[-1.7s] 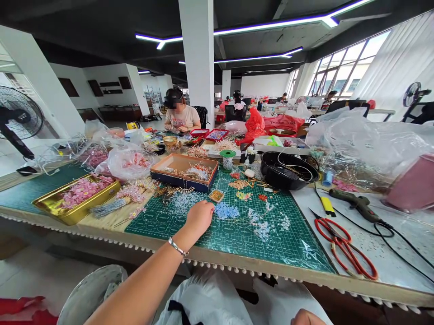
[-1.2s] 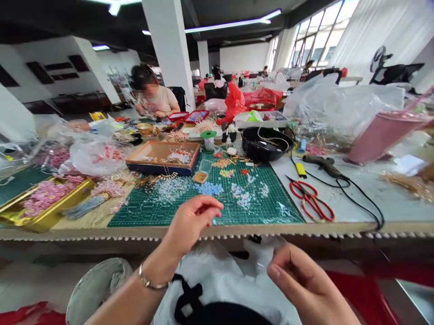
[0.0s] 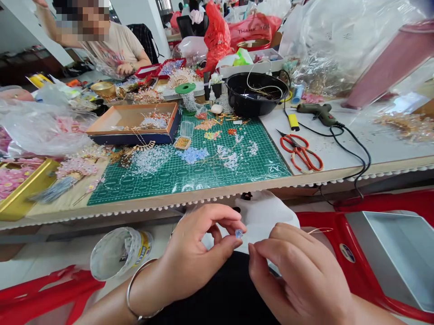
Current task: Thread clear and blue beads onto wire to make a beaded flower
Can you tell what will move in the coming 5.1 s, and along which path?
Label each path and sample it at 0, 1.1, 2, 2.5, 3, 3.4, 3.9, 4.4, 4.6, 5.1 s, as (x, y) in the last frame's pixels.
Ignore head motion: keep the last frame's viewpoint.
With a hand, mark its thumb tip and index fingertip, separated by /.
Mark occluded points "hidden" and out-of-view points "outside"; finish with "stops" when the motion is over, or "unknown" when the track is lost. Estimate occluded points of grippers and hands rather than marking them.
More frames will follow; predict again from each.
thin beading wire: (250, 244) (245, 242) (276, 214) (287, 193) (304, 186) (298, 194) (300, 196) (300, 196) (295, 198) (294, 197)
blue flower bead: (239, 234) (241, 243) hidden hidden hidden hidden hidden hidden hidden hidden
small clear bead: hidden hidden hidden hidden (294, 182) (290, 187) (291, 191) (293, 191) (290, 191) (291, 196)
left hand: (238, 239)/(239, 220) (238, 245)/(241, 244) (256, 156)/(257, 162) (261, 145)/(260, 152) (294, 182)/(287, 176) (292, 192)/(287, 183) (293, 196)/(286, 187) (296, 195)/(287, 188) (292, 196)/(286, 186) (294, 198)/(287, 192)
right hand: (261, 248)/(259, 267) (250, 243)/(246, 250) (280, 216)/(286, 227) (291, 194)/(298, 203) (316, 188)/(324, 201) (308, 196)/(315, 210) (313, 199)/(320, 214) (310, 199)/(322, 214) (307, 202)/(318, 215) (302, 200)/(303, 209)

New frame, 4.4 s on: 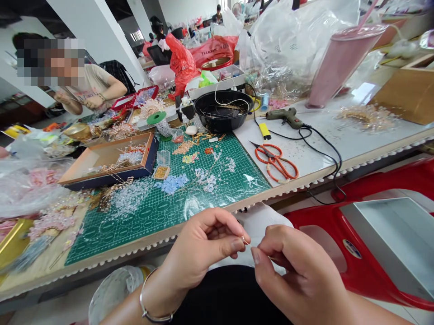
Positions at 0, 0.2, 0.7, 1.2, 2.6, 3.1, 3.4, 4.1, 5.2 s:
thin beading wire: (252, 246) (250, 247) (250, 243) (261, 229) (267, 264) (262, 269) (262, 267) (264, 264) (273, 266)
left hand: (248, 245)/(240, 237) (245, 245)/(239, 234) (250, 246)/(245, 236) (235, 180)/(237, 185) (258, 263)/(252, 252) (256, 265)/(250, 255) (255, 264)/(249, 253) (254, 259)/(249, 252) (255, 264)/(251, 250)
right hand: (263, 248)/(270, 271) (262, 249)/(269, 271) (259, 246)/(259, 259) (264, 234)/(265, 243) (278, 266)/(279, 291) (273, 269)/(276, 296) (275, 270)/(280, 299) (277, 266)/(281, 292) (275, 264)/(285, 285)

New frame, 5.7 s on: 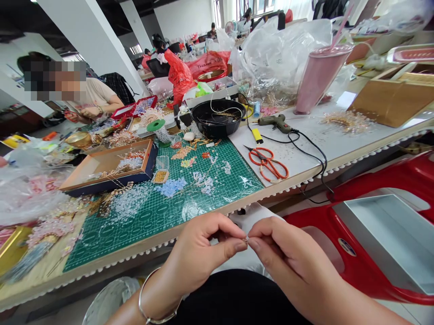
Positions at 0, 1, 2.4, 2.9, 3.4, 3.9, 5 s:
thin beading wire: (250, 239) (266, 215) (236, 270) (226, 261) (206, 264) (179, 290) (214, 300)
left hand: (248, 242)/(244, 240) (229, 165)/(231, 169) (226, 269)/(222, 258) (224, 265)/(221, 266) (188, 269)/(184, 280) (172, 287)/(165, 296) (115, 287)/(121, 271)
right hand: (254, 241)/(250, 249) (270, 217)/(275, 226) (243, 270)/(250, 296) (228, 267)/(225, 274) (212, 269)/(216, 275) unknown

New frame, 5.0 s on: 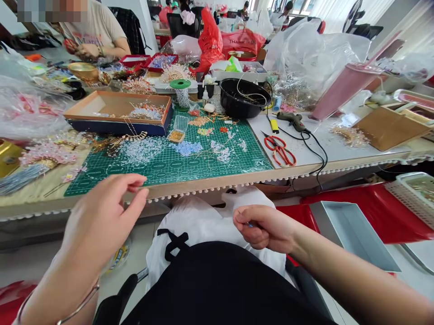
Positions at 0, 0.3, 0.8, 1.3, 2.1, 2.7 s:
thin beading wire: (243, 222) (234, 248) (226, 254) (213, 204) (192, 193) (147, 193)
blue flower bead: (250, 225) (244, 254) (223, 221) (200, 186) (182, 168) (137, 168)
left hand: (156, 198)/(157, 190) (223, 243)/(222, 253) (211, 255)/(211, 265) (205, 198)/(205, 207) (189, 176)/(193, 181) (153, 185)/(159, 192)
right hand: (237, 221)/(242, 228) (231, 246)/(231, 259) (236, 256)/(242, 269) (228, 198)/(223, 214) (194, 223)/(197, 230) (211, 241)/(207, 231)

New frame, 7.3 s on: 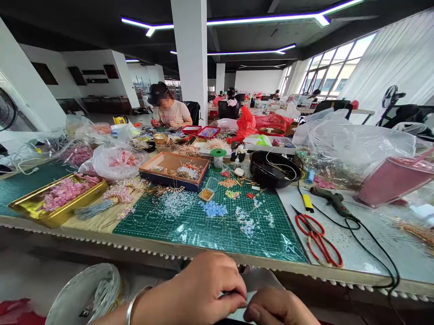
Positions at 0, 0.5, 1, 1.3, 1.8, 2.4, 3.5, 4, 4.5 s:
thin beading wire: (245, 309) (270, 296) (303, 316) (303, 304) (324, 273) (330, 280) (326, 286) (321, 278) (313, 285)
small clear bead: hidden hidden hidden hidden (318, 257) (327, 275) hidden hidden hidden
small clear bead: hidden hidden hidden hidden hidden hidden hidden (321, 265) (314, 275)
left hand: (245, 301)/(250, 309) (251, 260)/(249, 267) (283, 225)/(281, 218) (291, 221)/(287, 218) (315, 257)/(315, 266) (324, 273)/(321, 277) (297, 227)/(296, 229) (322, 265)/(316, 259) (314, 279)/(311, 269)

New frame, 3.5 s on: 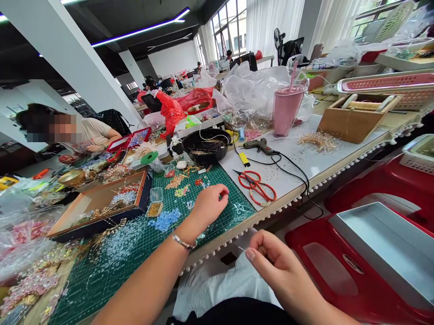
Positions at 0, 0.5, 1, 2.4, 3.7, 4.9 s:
thin beading wire: (244, 250) (230, 254) (222, 270) (200, 297) (196, 298) (205, 307)
small clear bead: hidden (222, 246) (213, 265) hidden hidden hidden
left hand: (228, 197)/(230, 198) (221, 246)/(219, 240) (213, 270)/(212, 258) (150, 233)/(153, 234) (187, 306)/(181, 289) (147, 214)/(149, 214)
right hand: (246, 248)/(253, 260) (236, 259)/(243, 275) (228, 276)/(236, 295) (199, 293)/(211, 308) (199, 299)/(206, 317) (210, 306)/(214, 321)

